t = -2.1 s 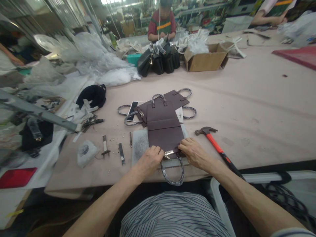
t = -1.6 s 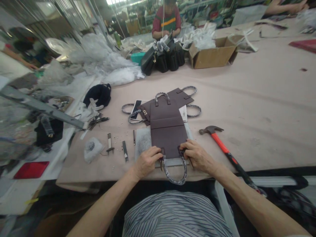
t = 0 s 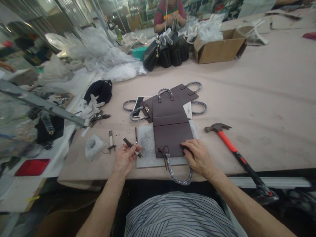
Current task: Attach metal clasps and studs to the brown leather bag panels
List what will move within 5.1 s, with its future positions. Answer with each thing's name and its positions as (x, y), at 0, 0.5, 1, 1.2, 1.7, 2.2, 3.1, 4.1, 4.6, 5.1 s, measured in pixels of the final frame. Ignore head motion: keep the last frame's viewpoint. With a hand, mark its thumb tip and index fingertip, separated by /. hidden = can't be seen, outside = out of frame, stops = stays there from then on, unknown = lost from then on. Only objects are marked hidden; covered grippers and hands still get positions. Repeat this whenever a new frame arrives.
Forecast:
flat dark metal pronged punch: (132, 147) (134, 143) (136, 139) (140, 140) (143, 136) (147, 133) (168, 140) (168, 133) (166, 143) (168, 149)
left hand: (137, 146)/(133, 145) (139, 147)/(139, 147) (141, 149)/(140, 147) (141, 149)/(140, 150) (143, 148)/(142, 145) (146, 148)/(145, 145) (168, 148)/(169, 145) stops

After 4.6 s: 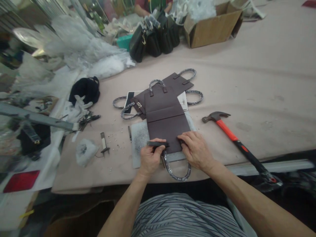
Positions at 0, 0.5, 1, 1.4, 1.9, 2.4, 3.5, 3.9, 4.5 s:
flat dark metal pronged punch: (157, 144) (158, 144) (158, 144) (159, 145) (158, 145) (159, 144) (161, 141) (162, 140) (165, 141)
left hand: (163, 144)/(164, 143) (163, 145)/(164, 142) (163, 145)/(164, 142) (164, 145)/(164, 142) (164, 145)/(164, 142) (164, 145)/(165, 142) (166, 142)/(168, 141) stops

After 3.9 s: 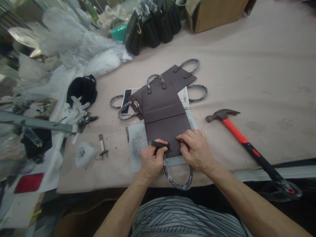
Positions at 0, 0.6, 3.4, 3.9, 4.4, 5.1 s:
claw hammer with red and black handle: (245, 142) (245, 142) (243, 150) (238, 146) stops
right hand: (182, 142)/(177, 141) (183, 142)/(178, 141) (231, 145)/(229, 143) unknown

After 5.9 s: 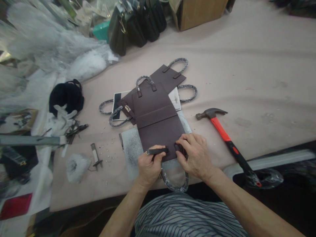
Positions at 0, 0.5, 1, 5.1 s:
flat dark metal pronged punch: (157, 151) (160, 149) (161, 152) (113, 154)
left hand: (162, 151)/(163, 149) (164, 149)/(165, 147) (165, 151)/(166, 148) (130, 146)/(133, 146)
right hand: (178, 151)/(176, 144) (178, 151)/(177, 144) (178, 151)/(177, 145) (172, 159)/(170, 149)

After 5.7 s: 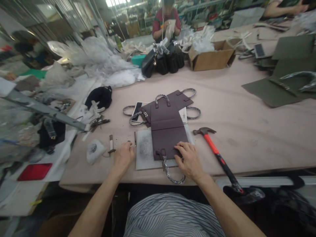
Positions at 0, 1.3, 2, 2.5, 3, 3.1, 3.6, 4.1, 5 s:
thin round metal punch: (135, 138) (135, 138) (135, 138) (135, 135) (134, 131) (128, 129) (160, 143) (165, 144) (169, 146)
left hand: (131, 147)/(132, 145) (154, 153)/(158, 153) (134, 137)/(134, 139) (140, 134)/(137, 134) (135, 134)/(134, 135) (134, 133)/(134, 133) (164, 143)/(163, 144) (166, 145)/(166, 146) (168, 147)/(171, 148)

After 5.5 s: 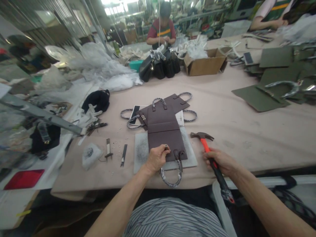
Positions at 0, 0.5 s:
claw hammer with red and black handle: (211, 158) (193, 162)
right hand: (204, 154)/(206, 153) (193, 153)/(200, 161)

